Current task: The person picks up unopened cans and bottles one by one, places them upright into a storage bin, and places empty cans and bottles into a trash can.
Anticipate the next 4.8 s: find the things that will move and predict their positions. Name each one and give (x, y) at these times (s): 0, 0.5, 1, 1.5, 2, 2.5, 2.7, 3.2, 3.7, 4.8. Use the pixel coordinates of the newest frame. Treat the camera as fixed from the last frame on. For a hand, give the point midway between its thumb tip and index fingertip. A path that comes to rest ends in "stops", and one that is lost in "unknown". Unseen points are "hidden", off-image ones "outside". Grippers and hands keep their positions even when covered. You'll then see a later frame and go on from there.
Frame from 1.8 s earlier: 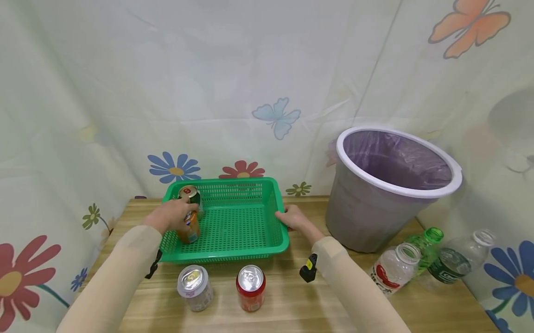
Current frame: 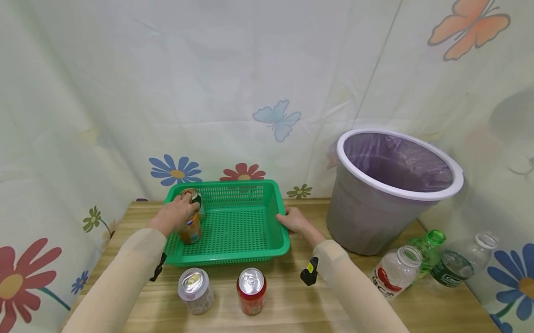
left hand: (201, 219) (202, 218) (202, 218) (202, 218) (201, 218) (203, 217) (203, 217) (205, 222) (206, 236) (210, 269)

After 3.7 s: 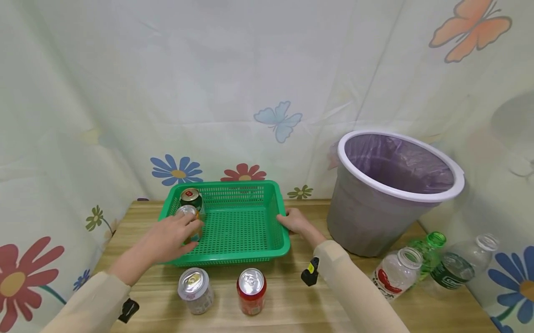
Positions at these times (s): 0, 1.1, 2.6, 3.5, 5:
left hand: (206, 236) (211, 269) (214, 288) stops

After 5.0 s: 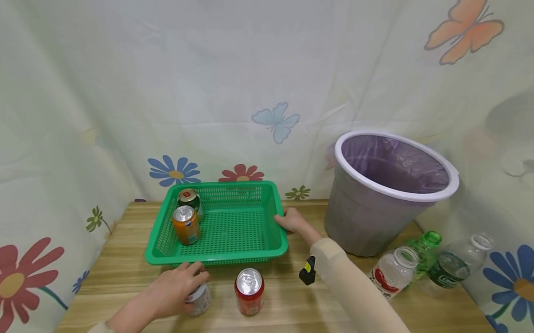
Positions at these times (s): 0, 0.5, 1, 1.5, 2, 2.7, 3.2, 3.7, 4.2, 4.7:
silver-white can: (196, 295) (195, 298) (193, 297) (184, 295) (175, 292) (167, 275) (161, 262) (163, 249) (165, 238) (171, 234)
left hand: (209, 290) (208, 293) (206, 294) (197, 292) (188, 289) (177, 272) (173, 259) (173, 246) (176, 233) (183, 227)

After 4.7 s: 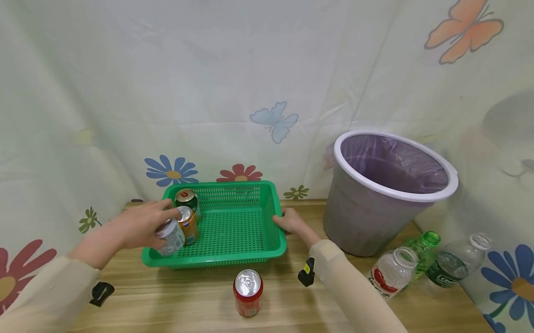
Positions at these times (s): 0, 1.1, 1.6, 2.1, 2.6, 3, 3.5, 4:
silver-white can: (169, 235) (180, 239) (180, 241) stops
left hand: (180, 228) (194, 240) stops

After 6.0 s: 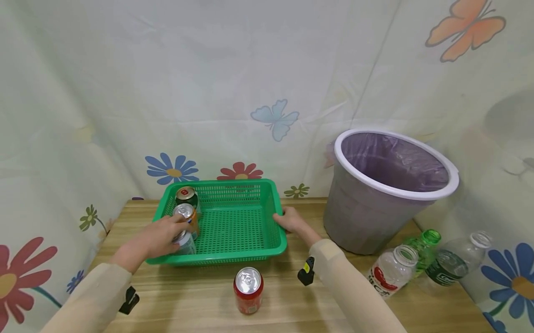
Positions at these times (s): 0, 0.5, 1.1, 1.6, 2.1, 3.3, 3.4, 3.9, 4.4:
left hand: (195, 237) (194, 237) (194, 234) (200, 239) (212, 249) (254, 275) (257, 277) (267, 288) (270, 287)

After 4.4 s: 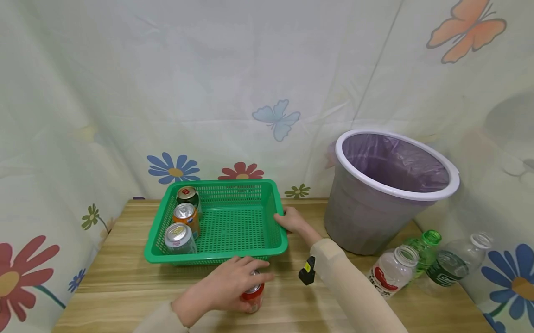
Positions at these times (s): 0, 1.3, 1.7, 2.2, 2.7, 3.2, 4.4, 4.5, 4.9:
red cola can: (251, 290) (253, 290) (254, 291) (256, 291) (256, 290) (254, 289) (226, 269) (223, 267) (215, 258)
left hand: (270, 287) (268, 288) (270, 288) (272, 290) (271, 289) (268, 291) (239, 267) (238, 266) (228, 259)

